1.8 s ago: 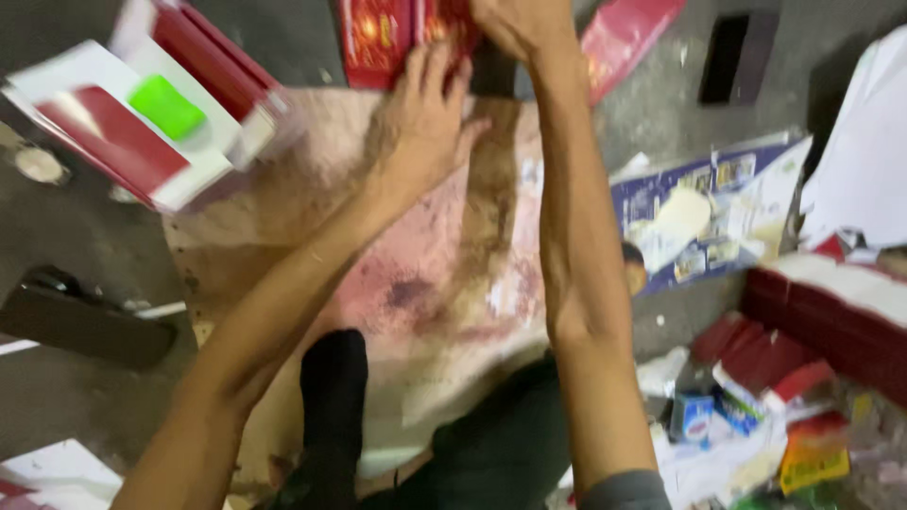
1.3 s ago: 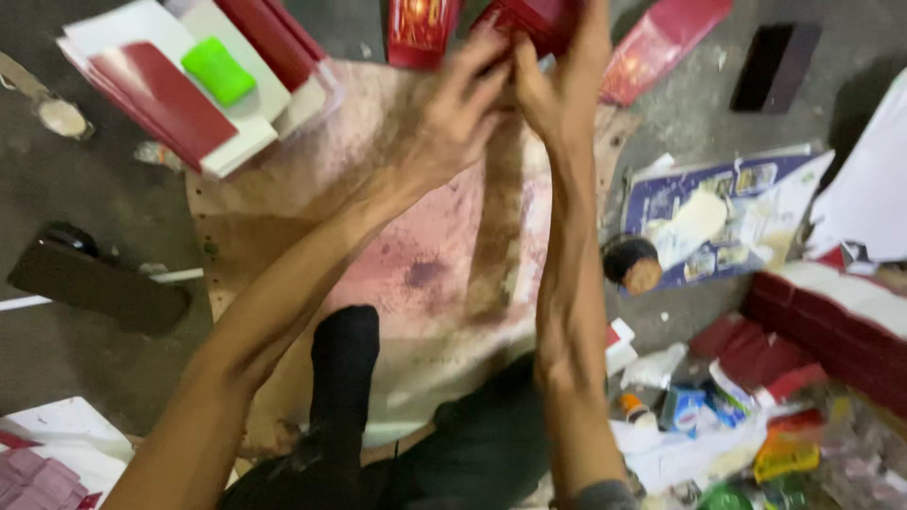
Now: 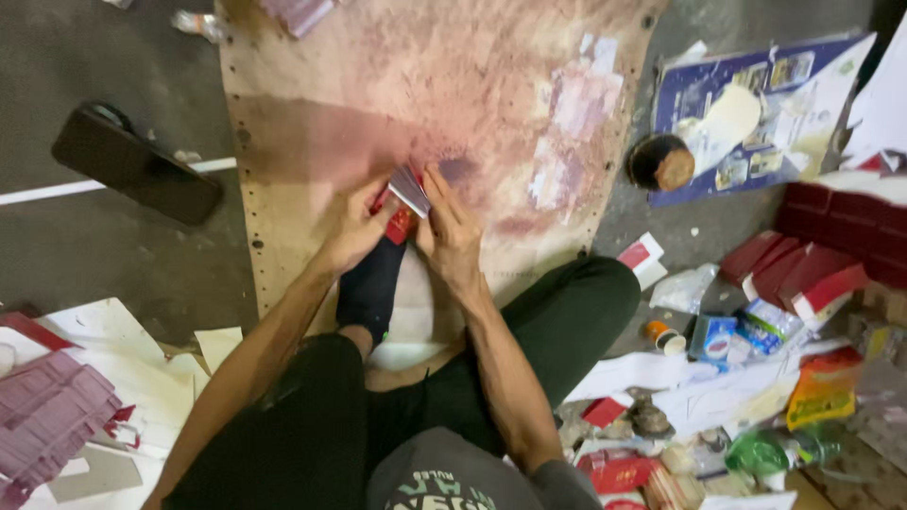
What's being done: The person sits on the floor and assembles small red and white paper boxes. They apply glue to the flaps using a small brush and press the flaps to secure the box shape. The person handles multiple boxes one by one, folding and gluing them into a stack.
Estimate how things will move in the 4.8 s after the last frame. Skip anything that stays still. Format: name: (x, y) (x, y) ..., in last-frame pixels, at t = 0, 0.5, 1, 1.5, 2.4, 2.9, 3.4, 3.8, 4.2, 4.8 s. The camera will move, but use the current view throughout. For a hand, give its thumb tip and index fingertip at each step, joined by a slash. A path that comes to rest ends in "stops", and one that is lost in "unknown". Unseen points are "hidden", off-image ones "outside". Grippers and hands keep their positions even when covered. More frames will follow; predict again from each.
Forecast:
stack of red and white box blanks: (405, 201) (390, 223) (392, 221) (417, 166) (419, 182) (404, 189) (398, 192) stops
left hand: (400, 191)/(408, 163) (409, 205)/(419, 193) (406, 215)/(411, 204) (389, 212)/(405, 154) (386, 200)/(403, 166) (406, 219)/(392, 151) (399, 198)/(379, 155) (372, 184)/(374, 165) (384, 187)/(382, 172) (381, 179)/(382, 171)
right hand: (435, 202)/(436, 171) (418, 208)/(411, 176) (446, 199)/(431, 178) (357, 265)/(405, 191) (440, 219)/(467, 168) (419, 199)/(459, 140) (402, 216)/(442, 161) (405, 216)/(447, 166) (401, 228)/(438, 182) (401, 228)/(414, 180)

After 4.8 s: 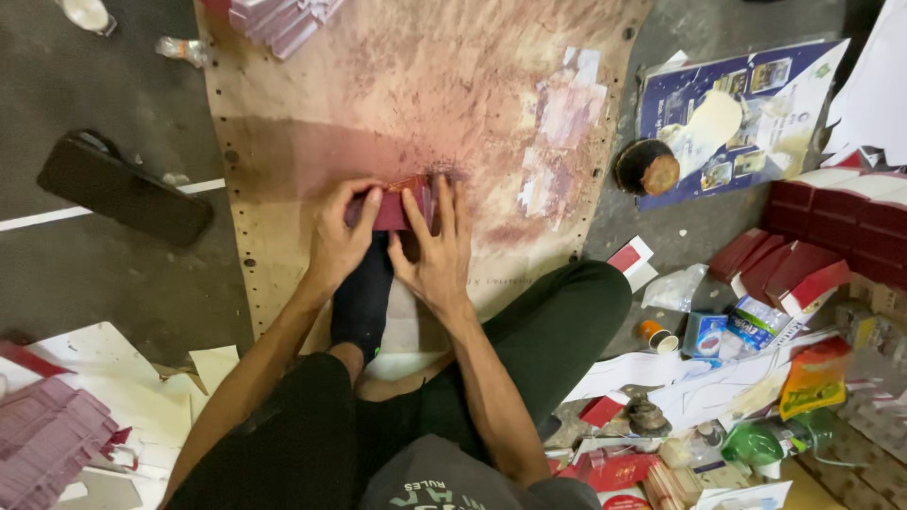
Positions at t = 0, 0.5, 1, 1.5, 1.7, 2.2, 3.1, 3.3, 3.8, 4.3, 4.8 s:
stack of red and white box blanks: (394, 205) (399, 205) (384, 209) (397, 207) (395, 207) (405, 215) (394, 224) (419, 169) (427, 124) (463, 131) (455, 137)
left hand: (376, 190)/(376, 182) (372, 191)/(371, 166) (380, 202)/(381, 184) (377, 203)/(379, 187) (384, 211)/(381, 191) (389, 206)/(397, 185) (396, 203)/(402, 184) (388, 182)/(391, 154) (371, 157)/(396, 113) (431, 143)/(449, 123) (455, 134)/(449, 119)
right hand: (396, 237)/(408, 191) (392, 229)/(433, 167) (398, 236)/(418, 191) (411, 233)/(438, 191) (405, 224)/(452, 172) (411, 212)/(422, 183) (424, 207)/(429, 168) (467, 166)/(475, 141) (464, 117)/(501, 69) (438, 160)/(469, 116) (432, 155)/(500, 110)

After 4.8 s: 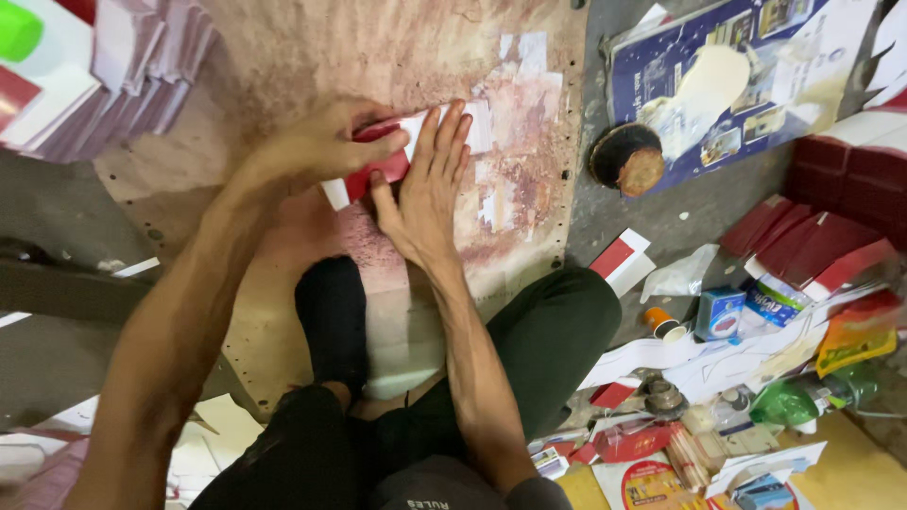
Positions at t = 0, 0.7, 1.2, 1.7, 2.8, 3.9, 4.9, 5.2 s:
stack of red and white box blanks: (397, 150) (399, 120) (411, 134) (404, 136) (390, 128) (409, 128) (394, 129) (393, 128)
round black glue brush with wooden handle: (628, 160) (628, 160) (628, 160) (743, 124) (419, 146) (484, 119) (472, 130) (444, 135)
left hand: (395, 149)/(390, 125) (383, 171)/(400, 137) (398, 184)/(399, 142) (396, 178)/(399, 144) (387, 165)/(359, 81) (385, 161)/(420, 131) (402, 164)/(359, 79) (396, 165)/(360, 87)
right hand: (375, 175)/(440, 112) (424, 134)/(500, 77) (590, 172)/(655, 138) (738, 119)/(778, 108) (395, 140)/(428, 94) (467, 137)/(500, 102) (439, 128)/(485, 94) (447, 149)/(493, 124)

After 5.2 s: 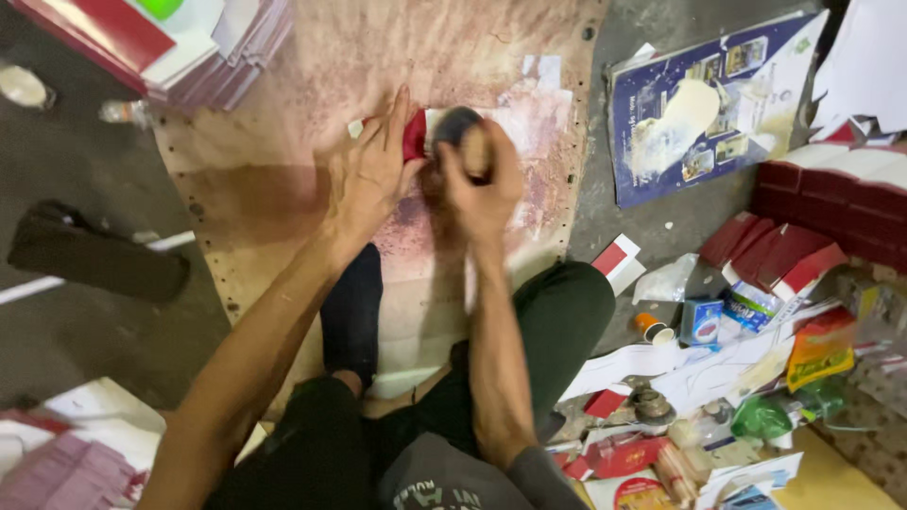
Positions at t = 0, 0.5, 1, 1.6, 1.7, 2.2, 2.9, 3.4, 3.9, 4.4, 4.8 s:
stack of red and white box blanks: (422, 133) (439, 130) (447, 134) (483, 129) (483, 129) (467, 133) (496, 108) (246, 89) outside outside outside
stack of red and white box blanks: hidden hidden hidden (422, 182) (428, 176) (613, 157) (586, 131) outside outside outside outside
round black glue brush with wooden handle: (465, 143) (639, 149) stops
bright green block: (159, 6) (159, 6) (159, 6) (159, 6) (159, 6) (159, 6) (159, 6) (159, 6) (159, 6) (159, 6) outside
stack of wide red and white box blanks: (125, 34) (125, 34) (125, 34) (125, 34) (125, 34) (125, 34) (125, 34) (125, 34) (125, 34) (125, 34) (86, 9)
left hand: (422, 166)/(401, 93) (420, 161)/(415, 137) (400, 146)/(414, 111) (416, 191)/(399, 126) (398, 186)/(373, 127) (432, 143)/(453, 100) (453, 145)/(458, 109) unknown
right hand: (469, 154)/(510, 134) (461, 170)/(461, 124) (434, 217)/(465, 158) (440, 182)/(503, 122) (457, 181)/(518, 130) (630, 173)/(675, 160) (592, 149)/(635, 121) outside outside (389, 66)/(420, 19) outside

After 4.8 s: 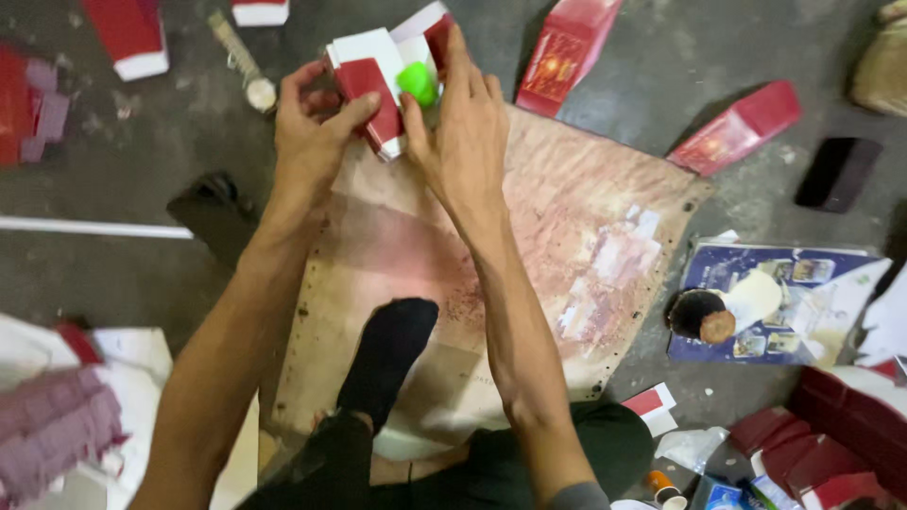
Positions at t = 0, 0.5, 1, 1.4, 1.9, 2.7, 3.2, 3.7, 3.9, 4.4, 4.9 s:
stack of wide red and white box blanks: (371, 89) (280, 147) (484, 320) (489, 308) (480, 311) (481, 321) (487, 322) (496, 321) (505, 323) (531, 320) (521, 306)
left hand: (377, 91)/(327, 52) (303, 160)/(272, 124) (445, 306)/(463, 289) (467, 300)/(477, 276) (457, 294)/(466, 272) (473, 333)/(479, 314) (471, 326)/(470, 299) (465, 325)/(460, 302) (473, 326)/(478, 301) (494, 322)/(505, 296) (489, 323)/(504, 284)
right hand: (411, 94)/(458, 23) (437, 145)/(473, 100) (483, 317)/(521, 285) (482, 295)/(533, 278) (482, 291)/(497, 276) (498, 334)/(498, 328) (491, 325)/(492, 331) (491, 325)/(502, 324) (496, 327)/(504, 328) (510, 325)/(547, 327) (511, 316)/(557, 311)

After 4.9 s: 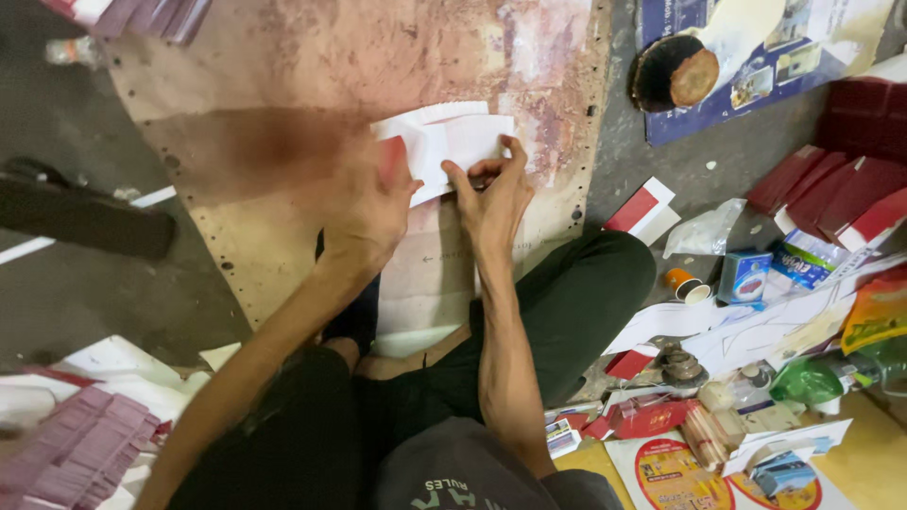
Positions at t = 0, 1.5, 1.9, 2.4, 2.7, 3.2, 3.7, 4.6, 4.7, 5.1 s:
round black glue brush with wooden handle: (676, 74) (799, 73) (692, 91) (536, 182) (451, 167) (493, 156) (545, 169) (491, 176) (433, 150) (441, 150)
left hand: (422, 186)/(410, 132) (411, 205)/(425, 180) (422, 198)/(431, 182) (431, 187)/(408, 102) (418, 184)/(403, 100) (418, 183)/(437, 133) (411, 184)/(452, 159) (422, 183)/(403, 104) (411, 182)/(403, 102) (415, 185)/(403, 107)
right hand: (447, 167)/(500, 138) (774, 61)/(829, 49) (684, 75)/(734, 50) (506, 178)/(546, 137) (436, 156)/(468, 115) (477, 120)/(509, 83) (555, 158)/(577, 128) (472, 171)/(507, 131) (441, 168)/(473, 130) (436, 153)/(461, 114)

